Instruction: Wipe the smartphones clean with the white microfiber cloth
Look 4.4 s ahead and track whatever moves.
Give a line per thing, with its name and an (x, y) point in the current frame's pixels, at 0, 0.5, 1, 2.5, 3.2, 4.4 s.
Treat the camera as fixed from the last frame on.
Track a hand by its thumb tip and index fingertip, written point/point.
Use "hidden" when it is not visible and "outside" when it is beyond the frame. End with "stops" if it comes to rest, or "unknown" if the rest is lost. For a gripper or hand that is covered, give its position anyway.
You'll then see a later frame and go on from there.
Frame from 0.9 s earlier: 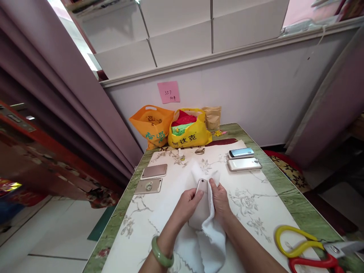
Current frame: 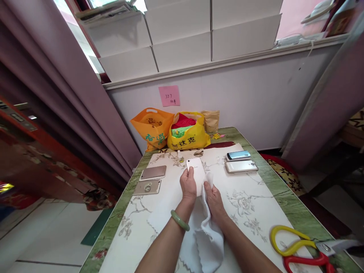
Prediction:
white microfiber cloth: (204, 227) (205, 227) (202, 232) (202, 231) (208, 233) (198, 233)
white smartphone: (197, 174) (196, 177) (198, 201) (193, 199) (205, 183) (188, 204)
left hand: (192, 167)/(194, 174) (195, 180)/(196, 183) (201, 197)/(199, 209) (182, 193)/(190, 199) (205, 185)/(204, 189) (181, 188)/(179, 187)

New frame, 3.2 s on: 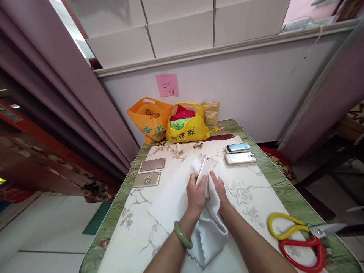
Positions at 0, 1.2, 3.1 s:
white microfiber cloth: (208, 221) (199, 222) (210, 213)
white smartphone: (205, 174) (188, 195) (193, 186)
left hand: (205, 177)/(204, 181) (181, 180)/(179, 179) (181, 177)/(194, 174)
right hand: (210, 172)/(205, 174) (203, 179)/(199, 181) (226, 172)/(223, 170)

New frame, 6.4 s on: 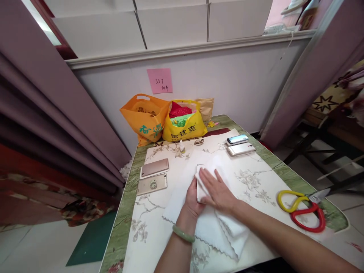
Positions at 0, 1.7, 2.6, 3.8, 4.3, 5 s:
white microfiber cloth: (210, 215) (216, 214) (222, 209) (216, 223) (214, 213) (216, 210)
white smartphone: (201, 184) (205, 192) (207, 184) hidden hidden (201, 194)
left hand: (199, 176)/(210, 174) (204, 179)/(205, 174) (198, 175)/(203, 171) (188, 177)/(200, 176) (187, 177)/(199, 171) (188, 176)/(201, 169)
right hand: (201, 199)/(199, 173) (207, 178)/(199, 177) (228, 164)/(222, 158) (196, 205)/(190, 181) (193, 188)/(191, 173) (195, 180)/(195, 166)

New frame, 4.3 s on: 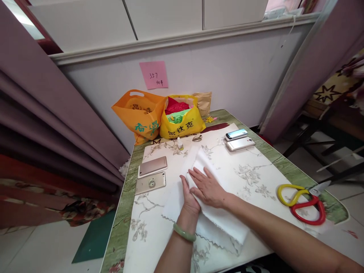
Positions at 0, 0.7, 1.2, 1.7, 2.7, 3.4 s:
white smartphone: hidden (199, 192) hidden hidden (199, 173) hidden
right hand: (191, 186)/(189, 171) (193, 178)/(193, 164) (194, 181)/(193, 166) (194, 190)/(188, 175) (193, 193)/(190, 178) (194, 179)/(195, 165)

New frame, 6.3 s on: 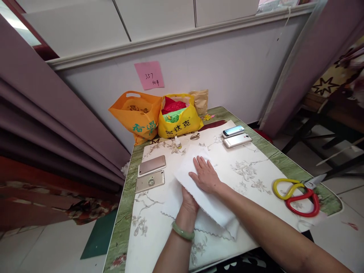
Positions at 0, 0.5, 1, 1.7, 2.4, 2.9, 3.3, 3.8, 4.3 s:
white microfiber cloth: (205, 197) (205, 200) (205, 203) (208, 203) (210, 197) (214, 186) (220, 187) (223, 188) (221, 193)
white smartphone: hidden hidden hidden hidden (199, 195) hidden hidden hidden (212, 188)
left hand: (189, 175)/(197, 169) (188, 174)/(194, 168) (188, 175)/(194, 165) (181, 174)/(195, 166) (195, 174)/(196, 169) (198, 164)/(199, 161) (199, 165)/(193, 165) (215, 160)/(207, 159) (208, 164)/(205, 166)
right hand: (190, 172)/(195, 159) (189, 176)/(191, 162) (190, 180)/(190, 166) (190, 178)/(190, 165) (204, 168)/(206, 156) (213, 160)/(212, 165) (214, 160)/(211, 162) (217, 157)/(210, 159) (211, 165)/(207, 166)

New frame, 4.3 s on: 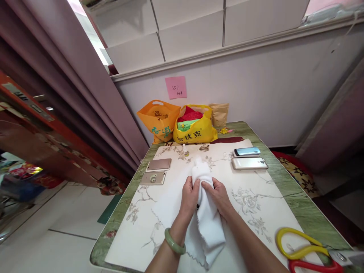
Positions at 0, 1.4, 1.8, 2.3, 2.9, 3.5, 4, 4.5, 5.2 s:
white microfiber cloth: (206, 214) (205, 213) (207, 215) (208, 215) (206, 215) (205, 215) (204, 216) (204, 215) (198, 208)
white smartphone: (198, 205) (199, 212) (199, 209) (201, 211) (199, 215) hidden hidden hidden hidden
left hand: (201, 180)/(199, 180) (200, 185)/(198, 180) (201, 178)/(198, 177) (202, 178)/(201, 175) (197, 178)/(198, 179) (196, 180)/(198, 180) (200, 184)/(201, 184) (202, 185)/(200, 183) (205, 192)/(199, 178)

